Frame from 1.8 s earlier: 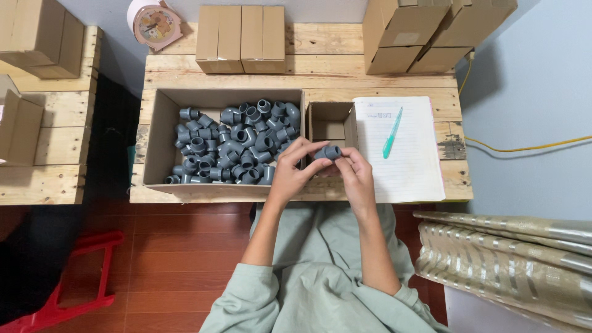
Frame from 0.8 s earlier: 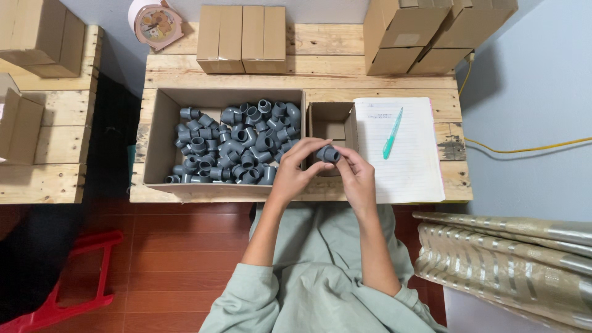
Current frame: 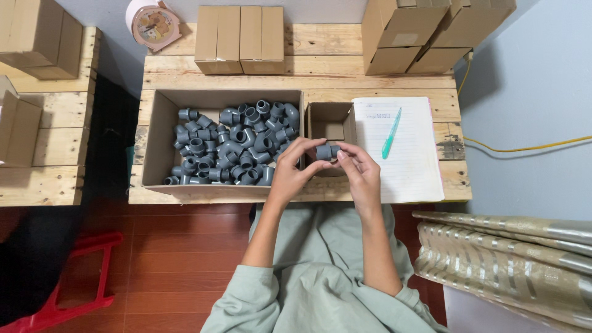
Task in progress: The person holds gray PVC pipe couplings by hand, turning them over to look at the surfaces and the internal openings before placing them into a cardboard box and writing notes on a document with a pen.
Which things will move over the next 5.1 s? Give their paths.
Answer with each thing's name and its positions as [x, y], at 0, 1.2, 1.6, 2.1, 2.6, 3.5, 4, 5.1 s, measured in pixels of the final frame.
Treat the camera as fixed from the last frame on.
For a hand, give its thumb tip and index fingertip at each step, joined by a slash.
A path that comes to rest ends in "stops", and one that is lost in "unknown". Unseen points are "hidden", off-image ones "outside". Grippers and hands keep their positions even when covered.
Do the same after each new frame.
gray PVC pipe coupling: [327, 153] [328, 152] [326, 151] [328, 152] [326, 151] [326, 152] [328, 152] [335, 131]
left hand: [330, 164]/[324, 138] [328, 160]/[326, 140] [324, 155]/[324, 141] [327, 160]/[324, 137] [324, 157]/[324, 141] [325, 157]/[325, 141] [326, 159]/[324, 137] [315, 151]/[313, 135]
right hand: [342, 154]/[339, 143] [340, 153]/[339, 142] [337, 155]/[338, 142] [339, 154]/[338, 142] [336, 154]/[335, 141] [338, 154]/[337, 143] [338, 157]/[337, 143] [340, 134]/[337, 124]

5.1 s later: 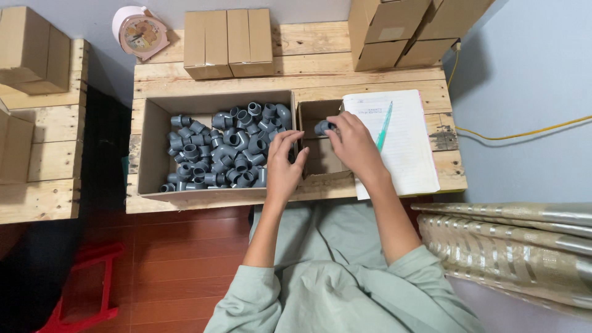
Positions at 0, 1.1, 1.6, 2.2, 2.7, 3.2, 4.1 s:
gray PVC pipe coupling: [325, 128] hidden hidden [300, 123] stops
teal pen: [384, 128] [384, 128] [384, 128] [384, 128] [424, 93] [399, 96] [389, 114]
left hand: [306, 149]/[303, 133] [304, 146]/[301, 130] [305, 144]/[301, 131] [365, 202]/[372, 198] [381, 197]/[381, 165] stops
right hand: [329, 130]/[326, 120] [312, 122]/[308, 114] [311, 123]/[309, 116] [376, 123]/[383, 111] [406, 87]/[404, 86] [384, 91]/[383, 94] [387, 103]/[385, 99]

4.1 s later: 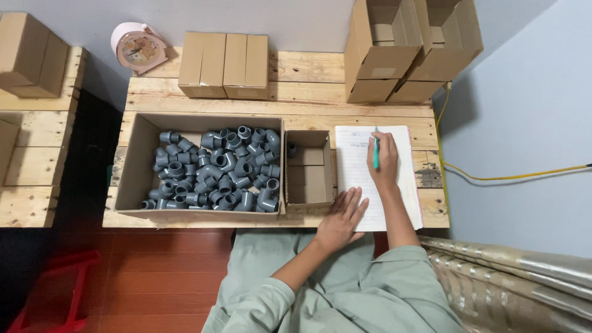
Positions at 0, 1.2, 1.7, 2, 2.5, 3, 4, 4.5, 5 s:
gray PVC pipe coupling: hidden hidden hidden [200, 146] [259, 164] [289, 182] [294, 183] stops
teal pen: [376, 150] [369, 171] stops
left hand: [365, 234]/[369, 201] [229, 180]/[230, 172] [205, 154]/[197, 140] [207, 155]/[197, 142] [263, 175]/[255, 156] [290, 193]/[287, 171] [296, 193]/[292, 174] [296, 196]/[292, 176] [298, 197]/[296, 178]

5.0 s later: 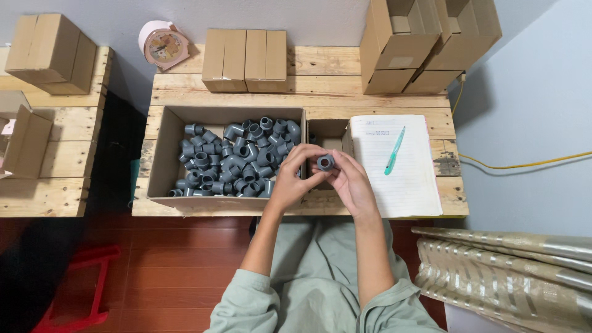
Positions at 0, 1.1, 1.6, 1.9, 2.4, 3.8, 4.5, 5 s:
right hand: [335, 152]/[323, 150] [342, 161]/[334, 152] [339, 166]/[338, 152] [335, 165]/[334, 152] [330, 166]/[328, 156] [338, 162]/[332, 153] [331, 165]/[332, 153] [334, 161]/[325, 157]

